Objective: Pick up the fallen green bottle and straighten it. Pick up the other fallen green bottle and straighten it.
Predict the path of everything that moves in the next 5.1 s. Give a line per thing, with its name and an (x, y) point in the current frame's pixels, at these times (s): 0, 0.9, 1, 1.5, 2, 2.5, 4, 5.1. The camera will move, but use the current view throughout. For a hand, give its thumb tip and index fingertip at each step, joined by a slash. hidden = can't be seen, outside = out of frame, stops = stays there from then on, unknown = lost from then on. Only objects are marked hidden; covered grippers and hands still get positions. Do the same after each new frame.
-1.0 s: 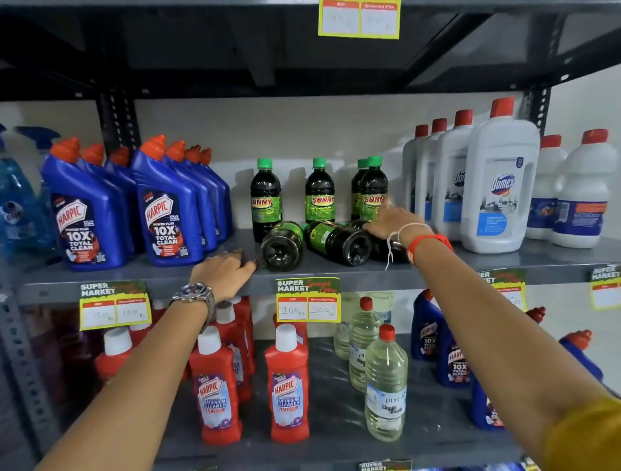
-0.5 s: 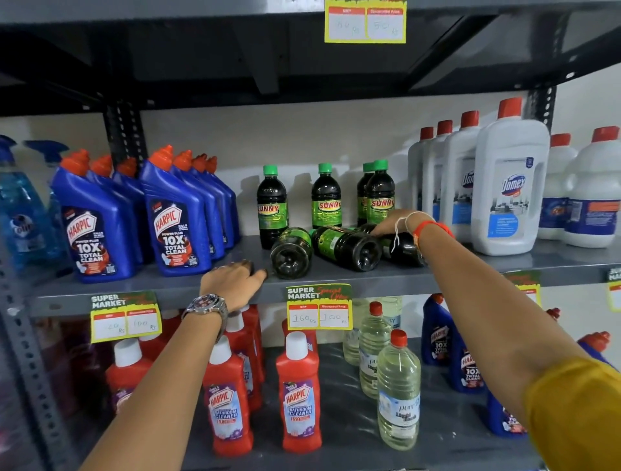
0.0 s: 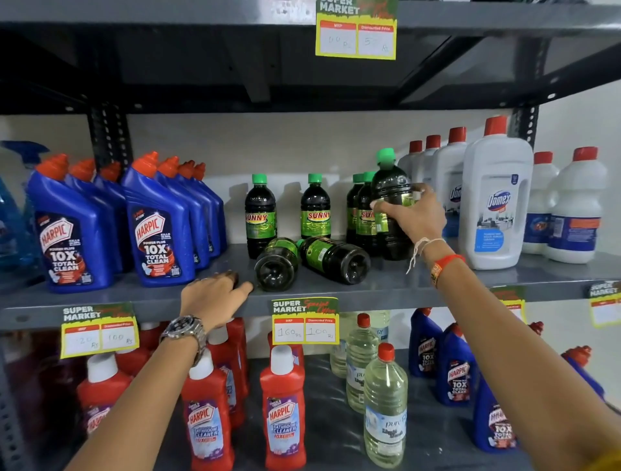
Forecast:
dark Sunny bottle with green cap: (392, 208) (395, 225) (395, 224) (394, 224) stops
dark Sunny bottle with green cap: (335, 259) (335, 259) (335, 259) (335, 259) (335, 259) (335, 259) (321, 228) (325, 226)
left hand: (244, 279)/(238, 279) (240, 296)/(243, 278) (245, 291)/(244, 276) (242, 289)/(241, 277) (244, 291)/(243, 277) (244, 289)/(244, 278) (248, 279)/(236, 285) (250, 279)/(234, 288)
right hand: (371, 200)/(406, 189) (374, 244)/(415, 219) (381, 242)/(411, 224) (373, 247)/(416, 227) (367, 251)/(410, 229) (370, 233)/(409, 210) (300, 238)/(340, 206) (310, 247)/(341, 222)

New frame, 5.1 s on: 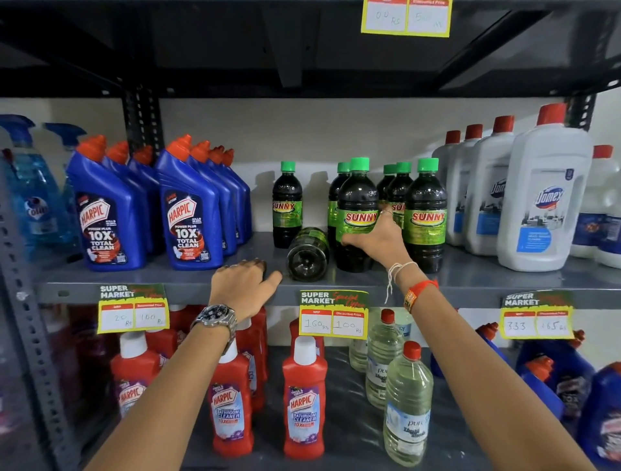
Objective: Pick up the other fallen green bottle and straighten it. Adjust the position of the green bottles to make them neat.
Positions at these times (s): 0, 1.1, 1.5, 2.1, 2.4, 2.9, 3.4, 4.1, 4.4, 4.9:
dark Sunny bottle with green cap: (309, 253) (307, 255) (306, 256) (289, 217) stops
left hand: (277, 268)/(261, 276) (276, 276)/(259, 271) (275, 275)/(260, 272) (276, 274)/(262, 268) (277, 275)/(262, 269) (276, 274)/(263, 268) (277, 274)/(263, 267) (295, 259)/(272, 234) (303, 258)/(282, 244) (303, 257)/(280, 242)

